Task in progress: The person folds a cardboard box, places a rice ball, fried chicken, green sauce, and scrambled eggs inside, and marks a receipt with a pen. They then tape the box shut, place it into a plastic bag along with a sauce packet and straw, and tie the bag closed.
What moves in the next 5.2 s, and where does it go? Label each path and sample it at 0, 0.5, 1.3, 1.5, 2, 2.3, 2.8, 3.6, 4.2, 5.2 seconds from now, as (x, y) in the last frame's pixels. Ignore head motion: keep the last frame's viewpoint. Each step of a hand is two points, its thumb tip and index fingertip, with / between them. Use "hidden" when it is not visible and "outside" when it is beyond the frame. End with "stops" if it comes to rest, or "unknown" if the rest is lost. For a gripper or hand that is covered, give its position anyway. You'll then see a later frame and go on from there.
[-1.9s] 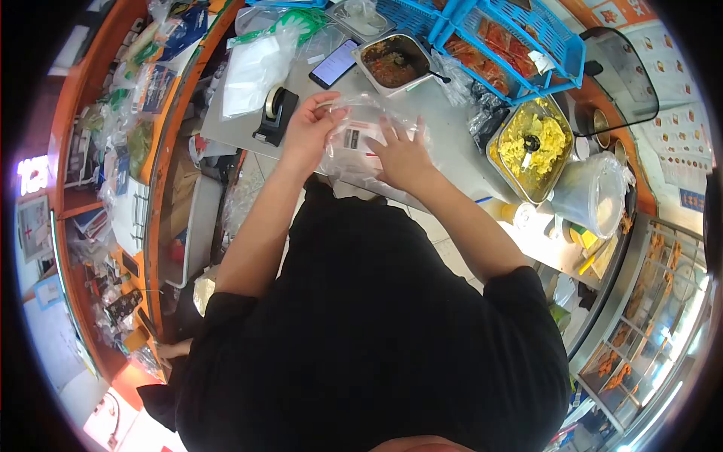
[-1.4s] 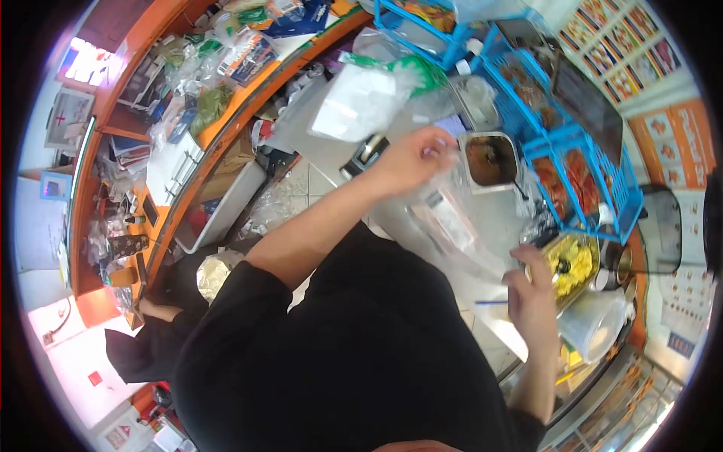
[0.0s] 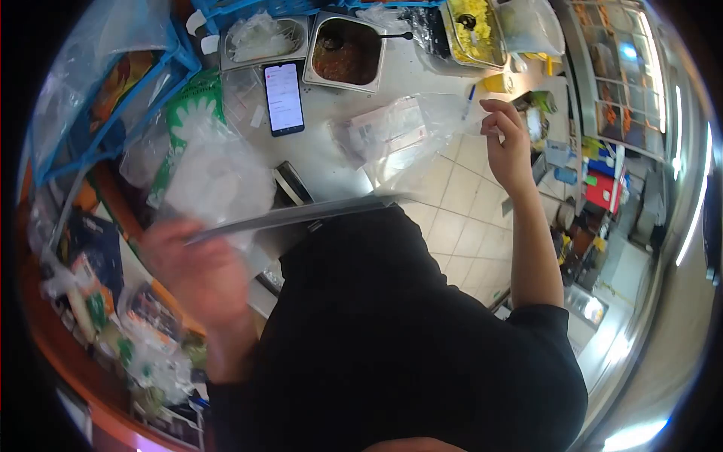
red and white cardboard food box: (387, 127) (387, 127) (387, 127) (396, 132) (389, 135) (389, 135) (359, 147) (410, 175) (423, 46) (385, 160)
clear plastic bag: (401, 138) (434, 134) (398, 144) (425, 145) (437, 137) (444, 148) (500, 284) (405, 175) (530, 46) (395, 164)
wrapped black straw: (288, 217) (465, 150) (480, 167) (493, 164) hidden hidden hidden hidden hidden hidden
left hand: (156, 253)/(161, 232) (406, 153)/(402, 147) (374, 197)/(356, 201) (428, 180)/(421, 178) (437, 144)/(434, 130) (499, 154)/(496, 145) (612, 273)/(606, 255) (345, 270)/(335, 216) (488, 140)/(491, 84) (414, 161)/(406, 155)
right hand: (493, 127)/(491, 127) (511, 138)/(515, 139) (517, 130)/(516, 133) (519, 135)/(518, 133) (510, 122)/(512, 120) (503, 152)/(508, 134) (513, 279)/(487, 244) (465, 214)/(476, 173) (632, 86)/(583, 34) (423, 155)/(403, 158)

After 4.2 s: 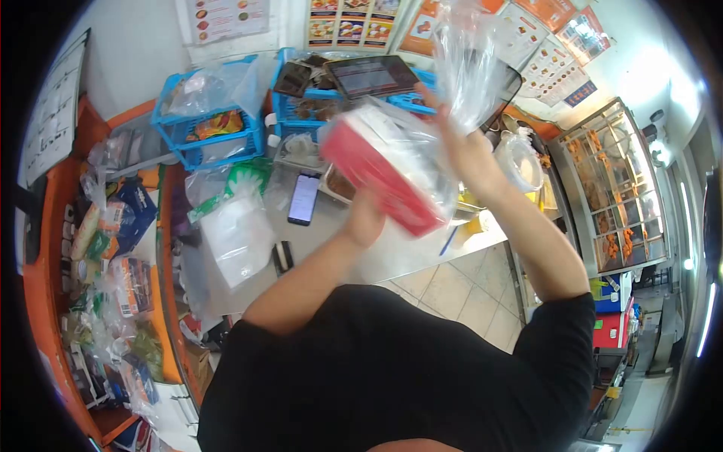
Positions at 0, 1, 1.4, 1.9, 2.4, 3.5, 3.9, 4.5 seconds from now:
red and white cardboard food box: (384, 167) (368, 278) (341, 249) (341, 256) (346, 249) stops
clear plastic bag: (418, 141) (378, 274) (345, 256) (354, 248) (346, 238) (361, 260) stops
left hand: (385, 195)/(394, 168) (385, 274)/(380, 270) (344, 266)/(339, 253) (347, 263)/(339, 250) (348, 251)/(346, 255) (351, 258)/(349, 256) (354, 258)/(352, 255) (348, 260)/(348, 253)
right hand: (433, 114)/(413, 110) (385, 258)/(368, 256) (314, 157)/(314, 150) (318, 149)/(321, 147) (378, 236)/(377, 238) (360, 262)/(351, 262) (353, 247)/(357, 250) (351, 249)/(352, 250)

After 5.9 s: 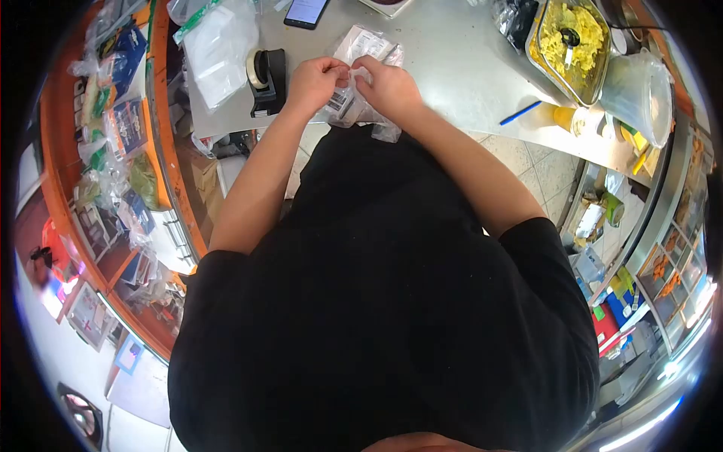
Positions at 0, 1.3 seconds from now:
red and white cardboard food box: (359, 70) (113, 146)
clear plastic bag: (361, 85) (101, 172)
left hand: (347, 66)/(349, 65) (258, 269)/(261, 269)
right hand: (360, 77)/(358, 69) (115, 171)/(116, 166)

